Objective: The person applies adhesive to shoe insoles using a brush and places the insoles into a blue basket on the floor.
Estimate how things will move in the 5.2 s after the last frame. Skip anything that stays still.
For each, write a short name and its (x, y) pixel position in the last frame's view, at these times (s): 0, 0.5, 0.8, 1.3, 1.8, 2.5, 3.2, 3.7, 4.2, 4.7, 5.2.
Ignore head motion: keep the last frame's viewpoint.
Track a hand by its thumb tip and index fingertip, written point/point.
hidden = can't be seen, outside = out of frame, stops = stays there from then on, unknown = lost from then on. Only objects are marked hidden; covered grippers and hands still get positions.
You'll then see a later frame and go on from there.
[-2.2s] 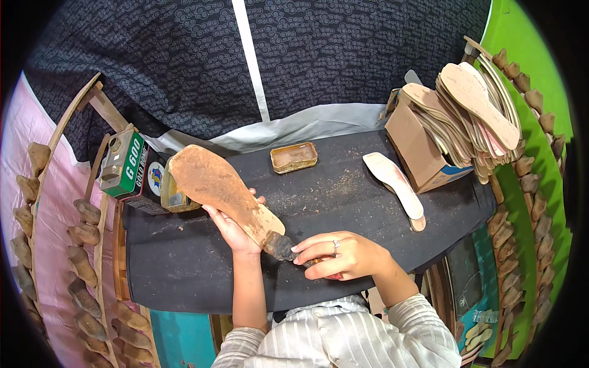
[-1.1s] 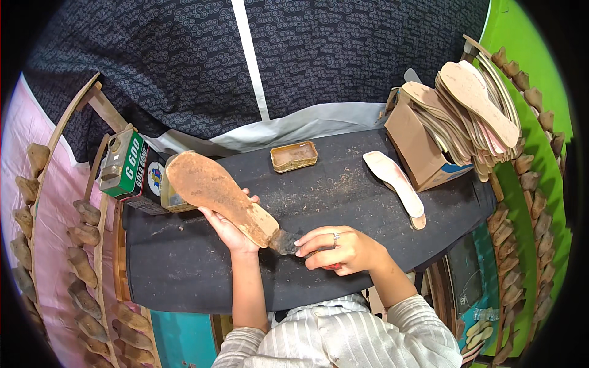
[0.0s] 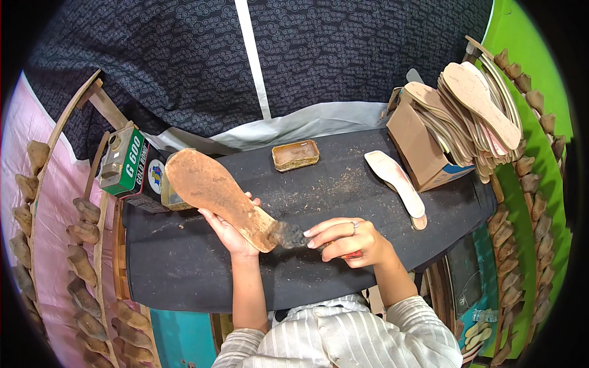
brown insole: (221, 198) (221, 203) (230, 202) (228, 204) (228, 205) (235, 204) (236, 199) (239, 198) (233, 196) (233, 195) (226, 201)
red-handled glue brush: (307, 242) (303, 244) (308, 231) (307, 235) (307, 235) (307, 228) (305, 228) (294, 239) (295, 248) (301, 249) (314, 233)
left hand: (197, 213)/(218, 186) (199, 215)/(220, 191) (209, 213)/(232, 192) (208, 216)/(231, 193) (206, 217)/(229, 194) (211, 217)/(240, 194) (212, 215)/(241, 191) (219, 213)/(251, 192) (212, 212)/(240, 190) (212, 211)/(239, 187) (201, 213)/(226, 187)
right hand: (332, 258)/(324, 258) (324, 259)/(314, 259) (331, 248)/(324, 247) (326, 252)/(316, 249) (327, 252)/(316, 249) (332, 243)/(319, 242) (328, 249)/(318, 248) (313, 262)/(306, 258) (316, 267)/(308, 266) (323, 270)/(316, 268) (333, 259)/(328, 256)

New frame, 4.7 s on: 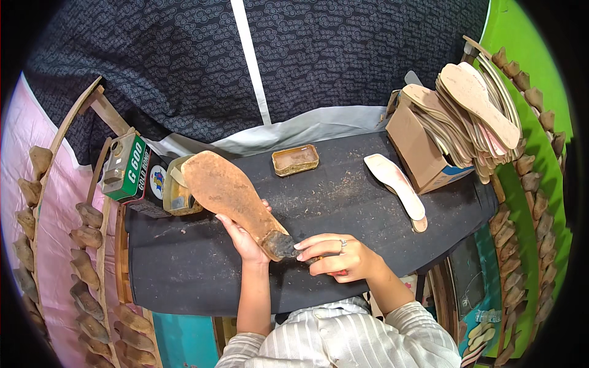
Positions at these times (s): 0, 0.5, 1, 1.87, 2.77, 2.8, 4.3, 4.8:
brown insole: (233, 201) (226, 206) (225, 207) (220, 217) (228, 228) (229, 228) (223, 218) (217, 217)
red-handled glue brush: (300, 253) (313, 237) (308, 247) (326, 211) (311, 158) (312, 158) (302, 242) (306, 247)
left hand: (213, 217)/(239, 192) (202, 218)/(226, 193) (204, 216)/(226, 192) (196, 228)/(219, 202) (203, 238)/(227, 213) (204, 237)/(228, 212) (198, 226)/(223, 201) (196, 227)/(219, 201)
right hand: (322, 273)/(315, 271) (332, 262)/(327, 259) (330, 266)/(321, 265) (350, 217)/(338, 218) (325, 161)/(312, 153) (326, 162)/(313, 153) (328, 260)/(322, 262) (333, 260)/(324, 262)

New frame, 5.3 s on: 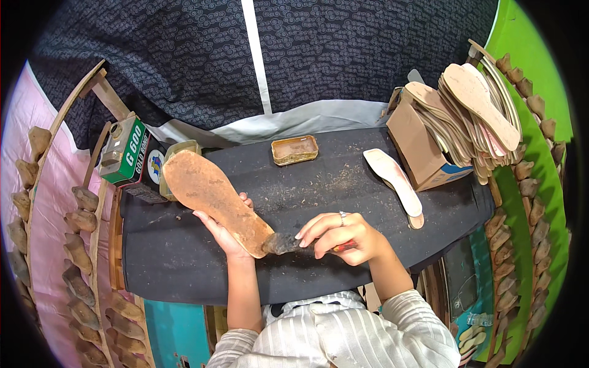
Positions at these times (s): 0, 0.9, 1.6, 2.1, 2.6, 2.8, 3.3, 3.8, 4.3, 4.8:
brown insole: (216, 201) (213, 200) (211, 205) (242, 210) (235, 214) (236, 213) (236, 214) (240, 212) (261, 217) (270, 277)
red-handled glue brush: (303, 245) (283, 256) (312, 221) (305, 149) (307, 152) (309, 153) (315, 149) (317, 151) (305, 153) (305, 153)
left hand: (192, 214)/(219, 186) (189, 216)/(210, 187) (186, 217)/(206, 190) (218, 217)/(246, 198) (213, 221)/(241, 203) (213, 220)/(242, 201) (213, 220)/(243, 202) (218, 217)/(244, 201) (233, 222)/(271, 209) (249, 289)/(279, 266)
right hand: (333, 250)/(320, 255) (306, 271)/(300, 271) (338, 235)/(323, 235) (321, 156)/(307, 149) (315, 157)/(309, 151) (311, 162)/(312, 154) (320, 154)/(322, 147) (329, 157)/(337, 144) (308, 200)/(305, 182) (278, 250)/(267, 247)

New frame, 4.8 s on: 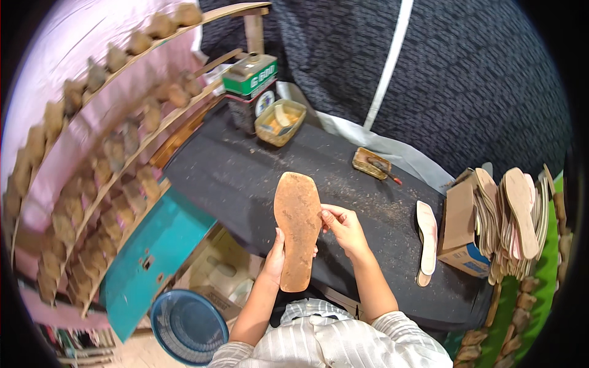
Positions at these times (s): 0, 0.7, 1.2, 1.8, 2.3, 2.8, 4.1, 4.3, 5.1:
brown insole: (297, 230) (230, 335) (198, 362) (194, 330) (209, 312) (212, 312) (203, 317) stops
left hand: (275, 228)/(309, 229) (229, 359)/(217, 339) outside/(201, 365) (200, 342)/(198, 334) (213, 321)/(211, 317) (217, 321)/(215, 318) (223, 349)/(223, 351) (262, 339)/(260, 341) (367, 285)/(363, 287)
right hand: (322, 211)/(313, 206) (236, 315)/(231, 312) (196, 345)/(195, 343) (202, 325)/(201, 324) (216, 306)/(216, 306) (220, 307)/(221, 306) (282, 367)/(287, 366) (330, 360)/(334, 360) (412, 256)/(431, 247)

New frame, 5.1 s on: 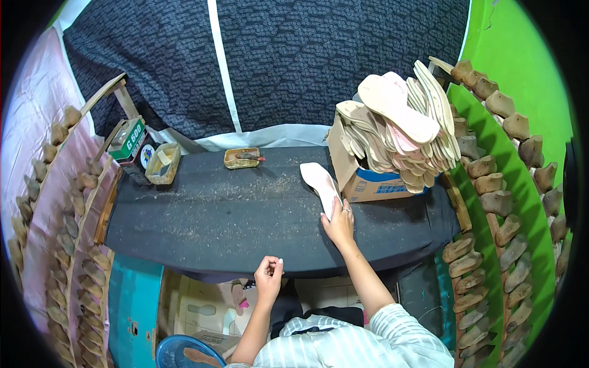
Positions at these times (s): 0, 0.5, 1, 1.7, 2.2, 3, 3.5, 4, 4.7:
red-handled glue brush: (250, 156) (250, 156) (250, 156) (250, 156) (250, 158) (235, 139) (205, 164) (201, 165) (198, 175)
white insole: (322, 187) (317, 192) (255, 175) (213, 196) (213, 204) (211, 204) (221, 199) stops
left hand: (280, 259)/(280, 263) (265, 224)/(263, 228) (255, 192)/(255, 182) (194, 200)/(227, 190) (194, 210)/(232, 201) (192, 208)/(228, 199) (199, 202)/(233, 192) (195, 200)/(230, 191) (195, 199)/(226, 192)
right hand: (324, 215)/(337, 197) (321, 224)/(330, 204) (277, 210)/(276, 198) (263, 182)/(270, 162) (256, 167)/(259, 159) (245, 150)/(247, 143) (220, 192)/(216, 177) (216, 194)/(213, 181) (213, 202)/(209, 190)

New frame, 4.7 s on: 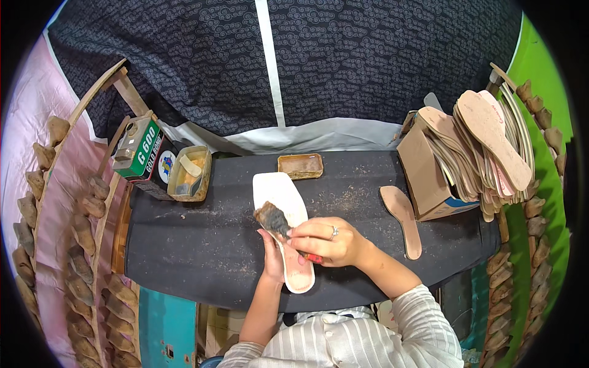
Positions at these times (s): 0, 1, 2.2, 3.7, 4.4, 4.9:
red-handled glue brush: (287, 232) (292, 239) (312, 265) (329, 259) (324, 268) (319, 270)
white insole: (285, 232) (274, 221) (248, 209) (240, 215) stops
left hand: (251, 231)/(290, 217) (248, 221)/(289, 207) (221, 219)/(266, 195) (211, 229)/(241, 195) (217, 221)/(256, 196) (216, 223)/(252, 195)
right hand: (297, 254)/(295, 242) (309, 264)/(303, 252) (320, 287)/(318, 270) (333, 282)/(335, 266) (331, 286)/(330, 273) (328, 286)/(324, 275)

